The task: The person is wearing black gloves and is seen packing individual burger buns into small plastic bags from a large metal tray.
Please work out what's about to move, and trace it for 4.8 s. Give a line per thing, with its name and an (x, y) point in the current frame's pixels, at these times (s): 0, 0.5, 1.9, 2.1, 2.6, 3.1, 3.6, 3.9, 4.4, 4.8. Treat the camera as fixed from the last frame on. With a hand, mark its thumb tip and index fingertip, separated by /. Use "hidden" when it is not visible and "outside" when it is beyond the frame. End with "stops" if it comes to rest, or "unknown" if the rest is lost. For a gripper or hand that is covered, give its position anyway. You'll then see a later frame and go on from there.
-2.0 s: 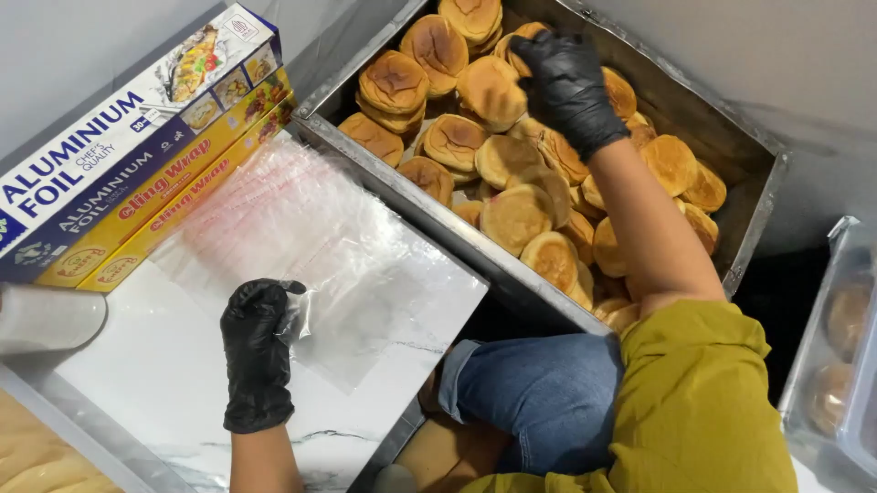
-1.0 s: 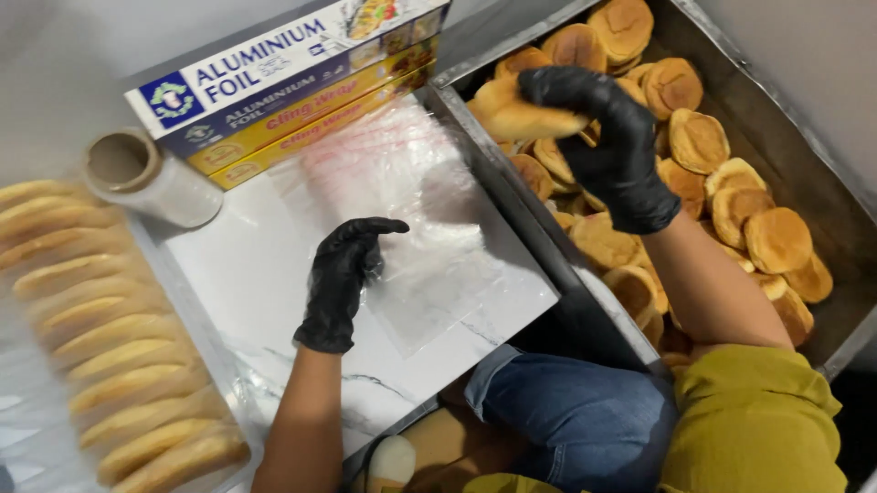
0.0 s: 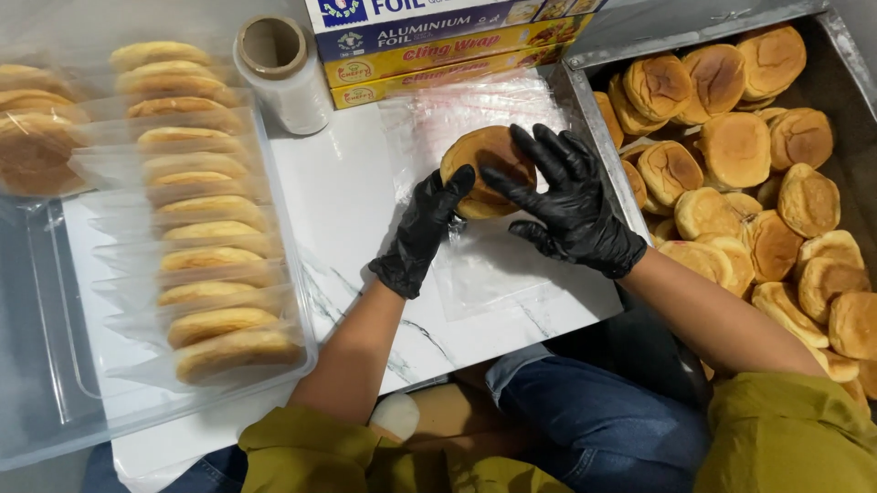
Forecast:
golden burger bun: (486, 173) (485, 168) (491, 173) (496, 181) (496, 178) (483, 167) (484, 168) (488, 172) (501, 174) (510, 189)
left hand: (481, 169)/(478, 171) (479, 170)/(477, 166) (491, 174)/(484, 172) (493, 183)/(484, 183) (490, 175)/(482, 173) (483, 164)/(479, 161) (475, 163)/(470, 163) (483, 164)/(474, 158) (477, 174)/(476, 164) (466, 170)/(472, 158)
right hand: (505, 231)/(485, 174) (502, 208)/(503, 141) (499, 205)/(497, 168) (495, 214)/(506, 181) (528, 181)/(540, 182) (489, 232)/(468, 173) (495, 246)/(475, 191) (490, 217)/(494, 130) (499, 196)/(524, 138) (535, 235)/(521, 211)

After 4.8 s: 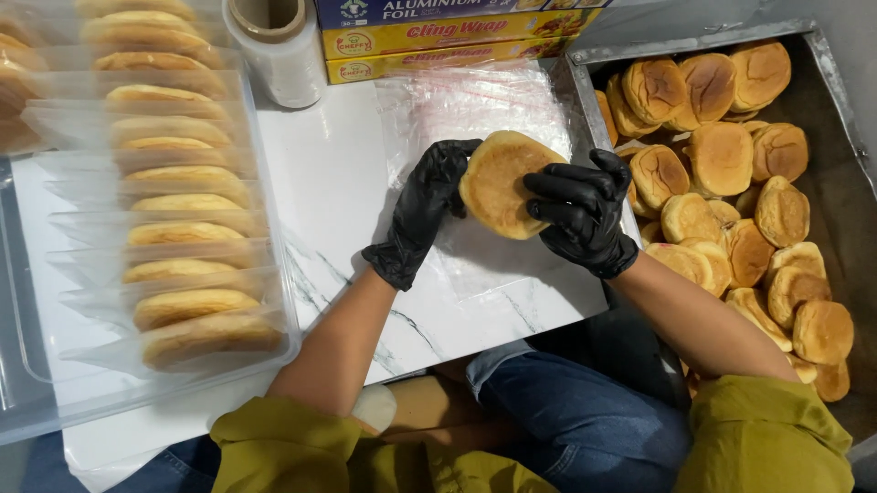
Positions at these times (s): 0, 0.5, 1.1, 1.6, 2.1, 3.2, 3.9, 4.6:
golden burger bun: (513, 185) (523, 177) (519, 178) (547, 152) (556, 133) (518, 160) (508, 155) (509, 196)
small clear plastic bag: (491, 251) (491, 251) (491, 251) (491, 251) (516, 267) (502, 272) (508, 286) (508, 253)
left hand: (468, 162)/(475, 150) (466, 162)/(457, 136) (462, 157)/(459, 190) (472, 164)/(460, 135) (477, 209)/(480, 191) (479, 195)/(471, 191) (494, 215)/(493, 211) (464, 188)/(463, 183)
right hand: (537, 233)/(523, 208) (531, 228)/(532, 204) (533, 230)/(529, 208) (566, 136)/(573, 152) (560, 161)/(590, 118) (515, 213)/(526, 150) (536, 200)/(525, 144) (517, 202)/(520, 148)

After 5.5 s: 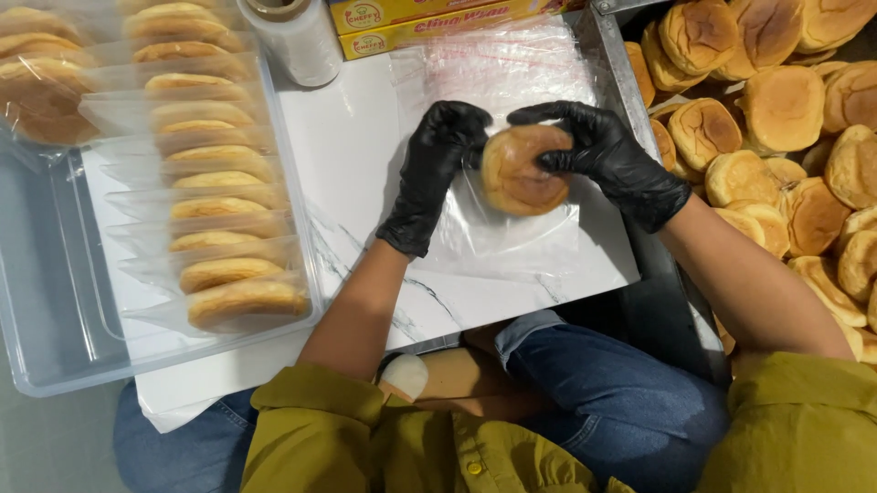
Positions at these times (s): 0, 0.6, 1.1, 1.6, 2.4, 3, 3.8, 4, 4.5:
golden burger bun: (526, 170) (549, 94) (525, 112) (517, 125) (519, 140) (519, 127) (501, 137) (500, 138) (475, 123)
small clear plastic bag: (521, 192) (540, 115) (518, 125) (518, 135) (524, 142) (526, 131) (522, 130) (522, 130) (496, 114)
left hand: (479, 126)/(478, 111) (468, 137)/(485, 96) (494, 145)/(508, 121) (497, 123)/(512, 115) (501, 153)/(514, 132) (500, 143)/(507, 119) (496, 143)/(501, 119) (493, 141)/(499, 121) (450, 115)/(464, 104)
right hand: (533, 170)/(530, 113) (584, 98)/(594, 49) (568, 126)/(584, 99) (557, 95)/(573, 88) (570, 106)/(581, 74) (569, 92)/(571, 90) (600, 83)/(572, 73) (609, 81)/(573, 69) (592, 95)/(565, 65)

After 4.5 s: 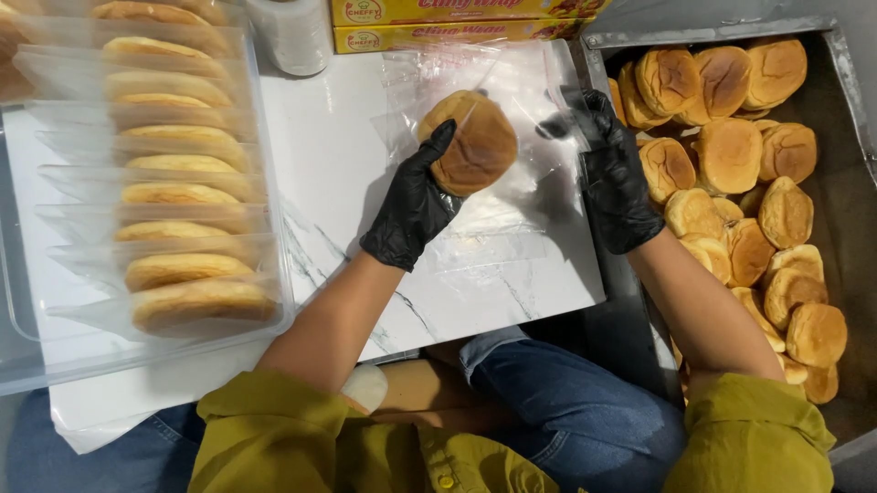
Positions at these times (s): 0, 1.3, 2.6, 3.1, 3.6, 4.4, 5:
golden burger bun: (467, 142) (482, 143) (514, 166) (502, 174) (487, 193) (505, 150) (512, 108)
small clear plastic bag: (493, 134) (503, 118) (514, 139) (503, 154) (488, 168) (509, 133) (516, 113)
left hand: (444, 131)/(458, 122) (435, 106)/(456, 86) (502, 166)/(466, 81) (490, 190)/(480, 126) (473, 174)/(483, 136) (466, 130)/(478, 114) (465, 115)/(466, 87)
right hand: (590, 127)/(563, 98) (544, 158)/(533, 126) (582, 105)/(582, 114) (594, 122)/(586, 116) (574, 149)/(549, 112) (579, 109)/(577, 120) (565, 113)/(567, 106)

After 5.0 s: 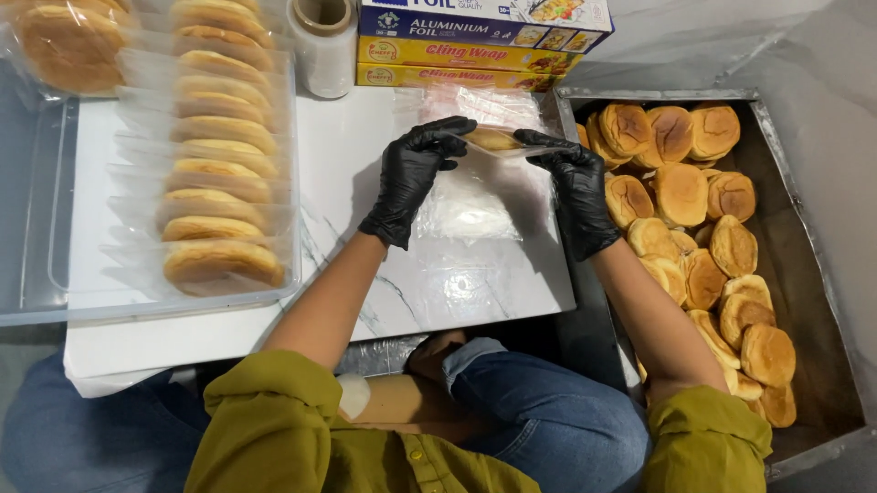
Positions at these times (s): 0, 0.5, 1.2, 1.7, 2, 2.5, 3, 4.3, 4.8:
golden burger bun: (493, 140) (491, 138) (488, 143) (486, 146) (483, 148) (483, 150) (476, 138) (478, 206) outside
small clear plastic bag: (496, 144) (494, 142) (491, 148) (490, 150) (489, 153) (489, 155) (485, 140) (483, 193) outside
left hand: (457, 145)/(458, 123) (461, 138)/(453, 132) (451, 134)/(442, 112) (458, 142)/(452, 115) (451, 145)/(446, 119) (478, 162)/(495, 133) (476, 158)/(467, 127) (477, 224)/(462, 190) outside
right hand: (533, 144)/(535, 139) (536, 129)/(541, 142) (545, 138)/(557, 154) (548, 138)/(557, 153) (544, 142)/(552, 154) (541, 146)/(546, 154) (575, 132)/(559, 146) (560, 143)/(525, 148) (558, 174)/(518, 182)

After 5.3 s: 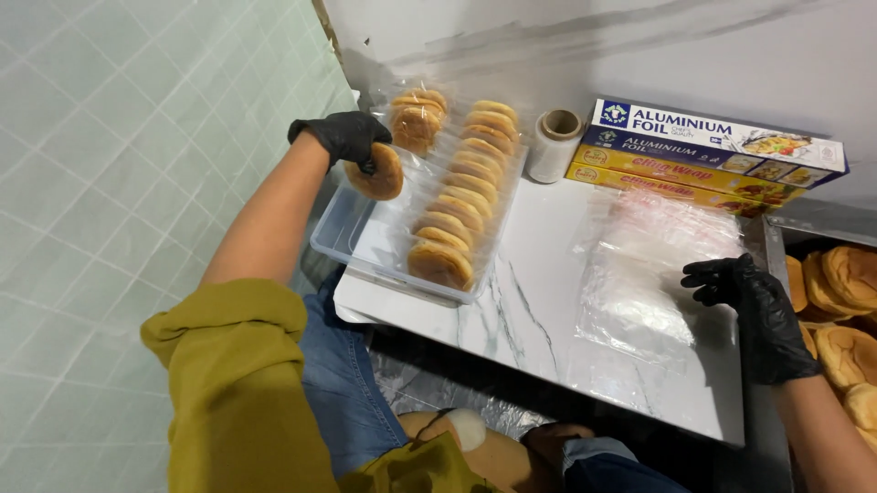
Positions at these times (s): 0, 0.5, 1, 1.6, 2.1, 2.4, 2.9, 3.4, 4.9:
golden burger bun: (374, 171) (400, 142) (399, 148) (412, 136) (412, 125) (408, 128) (422, 139) (422, 139) hidden
small clear plastic bag: (377, 160) (401, 135) (401, 141) (412, 131) (412, 121) (408, 125) (423, 136) (423, 136) hidden
small clear plastic bag: (637, 299) (637, 299) (637, 299) (637, 299) (637, 299) (637, 299) (637, 299) (637, 299) (657, 287)
left hand: (362, 169)/(375, 155) (390, 141)/(403, 126) (392, 151)/(402, 127) (402, 138)/(410, 106) (422, 143)/(425, 153) (414, 168)/(419, 158) (476, 167)/(491, 153) (661, 315)/(684, 246) (660, 254)/(655, 231)
right hand: (740, 260)/(698, 271) (743, 254)/(695, 269) (730, 263)/(692, 272) (732, 261)/(694, 271) (729, 264)/(691, 272) (731, 262)/(693, 274) (751, 257)/(713, 272) (741, 253)/(726, 267) (702, 267)/(716, 253)

